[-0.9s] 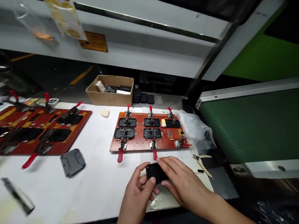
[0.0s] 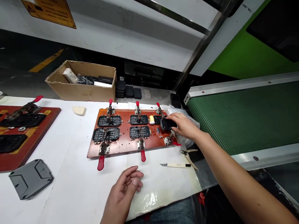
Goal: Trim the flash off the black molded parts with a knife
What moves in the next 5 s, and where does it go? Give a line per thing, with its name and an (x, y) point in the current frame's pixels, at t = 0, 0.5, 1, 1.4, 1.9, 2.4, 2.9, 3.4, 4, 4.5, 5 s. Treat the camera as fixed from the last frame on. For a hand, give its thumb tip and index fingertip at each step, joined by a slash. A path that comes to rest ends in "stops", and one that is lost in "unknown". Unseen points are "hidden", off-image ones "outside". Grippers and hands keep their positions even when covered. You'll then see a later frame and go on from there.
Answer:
black molded plastic cover: (168, 124) (163, 131) stops
black molded plastic cover: (158, 119) (158, 119) (158, 119) (158, 119) (158, 119) (158, 119) (158, 119) (158, 119) (160, 121) (148, 151) (143, 202)
red-handled toggle clamp: (172, 140) (172, 140) (172, 139) (167, 139) (167, 139) (167, 135) (170, 142) stops
left hand: (137, 176)/(137, 169) (138, 177)/(139, 172) (141, 175)/(142, 169) (159, 138)/(163, 131) (162, 138)/(167, 128) (121, 183)/(123, 179) (126, 183)/(131, 180) (121, 187)/(130, 184) (124, 184)/(131, 181) (128, 189)/(122, 165) (155, 209)/(138, 178)
right hand: (172, 128)/(166, 119) (171, 133)/(165, 131) (178, 130)/(174, 123) (198, 171)/(191, 165) (193, 154)/(187, 148) (172, 140)/(169, 140) (154, 141)/(154, 146) (152, 105)/(155, 106) (162, 116)/(166, 117) (153, 156)/(153, 158) (197, 165)/(194, 161)

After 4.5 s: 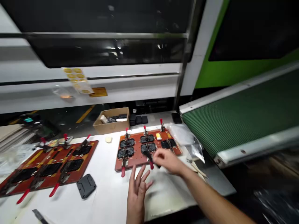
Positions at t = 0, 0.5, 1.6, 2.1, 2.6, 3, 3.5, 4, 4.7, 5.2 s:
black molded plastic cover: (150, 156) (155, 199) (145, 207) (143, 215) (141, 223) (136, 210) (124, 193) (134, 202) (150, 217) (151, 214)
cream-handled trimming knife: (180, 171) (180, 171) (180, 171) (180, 171) (180, 171) (180, 171) (180, 181) (174, 188) (164, 213) (161, 218)
cream-handled flush cutters: (196, 168) (194, 162) (167, 204) (152, 220) (158, 220) (192, 159) (191, 162) stops
left hand: (139, 180)/(135, 169) (158, 195)/(148, 181) (144, 213)/(138, 187) unknown
right hand: (153, 158)/(153, 159) (200, 168)/(198, 166) (168, 212)/(160, 195) outside/(149, 221) outside (190, 163)/(187, 157) (183, 182)/(178, 181) (174, 192)/(170, 189) (170, 218)/(157, 205) (167, 223)/(156, 212)

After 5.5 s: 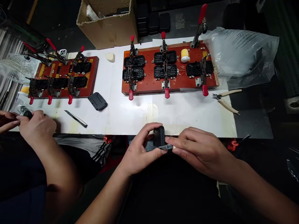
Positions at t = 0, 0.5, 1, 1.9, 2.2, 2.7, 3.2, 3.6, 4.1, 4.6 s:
black molded plastic cover: (159, 137) (165, 142) (169, 147) (161, 133) (160, 134) (167, 135) (164, 135) (163, 135) (170, 144) (165, 137)
cream-handled trimming knife: (172, 147) (182, 128) (193, 119) (191, 149) (183, 144) (190, 135) (181, 144) (179, 143) (191, 135) (178, 143)
left hand: (166, 150)/(162, 126) (172, 157)/(169, 131) (176, 160)/(176, 135) (168, 147)/(161, 124) (156, 127)/(156, 117) (170, 147)/(173, 124) (165, 147)/(170, 123) (164, 147)/(170, 125) (172, 155)/(177, 131) (168, 149)/(172, 126)
right hand: (177, 150)/(166, 140) (183, 132)/(174, 124) (179, 124)/(183, 131) (179, 159)/(175, 151) (170, 154)/(172, 145) (180, 138)/(174, 132) (183, 147)/(172, 137) (182, 146)/(172, 138) (180, 137)/(184, 141) (179, 146)/(170, 147)

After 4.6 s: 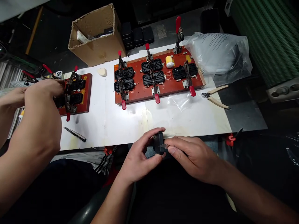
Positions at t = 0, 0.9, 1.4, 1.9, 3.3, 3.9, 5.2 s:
black molded plastic cover: (159, 142) (156, 140) (151, 124) (151, 126) hidden (153, 125) (153, 126)
cream-handled trimming knife: (168, 147) (183, 140) (192, 119) stops
yellow and white sponge: (170, 62) (170, 62) (170, 62) (169, 63) (157, 129) (161, 130) (156, 115)
left hand: (163, 153)/(163, 130) (164, 146)/(154, 128) (150, 128)/(143, 114) (160, 138)/(149, 115) unknown
right hand: (171, 149)/(163, 152) (175, 138)/(174, 137) (179, 92)/(175, 86) (169, 76)/(166, 65) (164, 130)/(152, 128) (162, 128)/(154, 127) (156, 121)/(157, 120)

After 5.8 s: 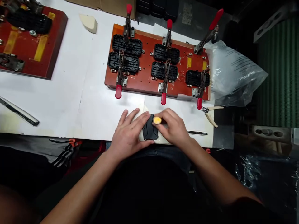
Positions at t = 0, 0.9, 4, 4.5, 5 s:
black molded plastic cover: (150, 128) (151, 130) hidden (155, 164) (161, 173)
yellow and white sponge: (157, 120) (176, 107) (187, 74) stops
right hand: (160, 128)/(157, 127) (171, 106)/(176, 99) (202, 153)/(201, 146) (203, 150)/(203, 146) (201, 127)/(211, 113)

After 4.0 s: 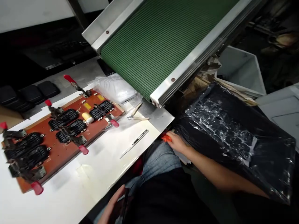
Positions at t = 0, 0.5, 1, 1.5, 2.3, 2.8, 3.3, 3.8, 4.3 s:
black molded plastic cover: hidden (118, 210) outside outside outside outside (100, 194) (99, 193) (107, 182)
small clear plastic bag: hidden hidden hidden (109, 176) (94, 188) (90, 191) (97, 172) (104, 168) (110, 170)
right hand: (170, 140)/(165, 136) (169, 137)/(168, 133) (130, 138)/(126, 124) (118, 167)/(111, 171) (96, 211)/(103, 198) (105, 186)/(103, 181) (110, 171)/(107, 174) (116, 180)/(107, 182) (113, 183)/(107, 186)

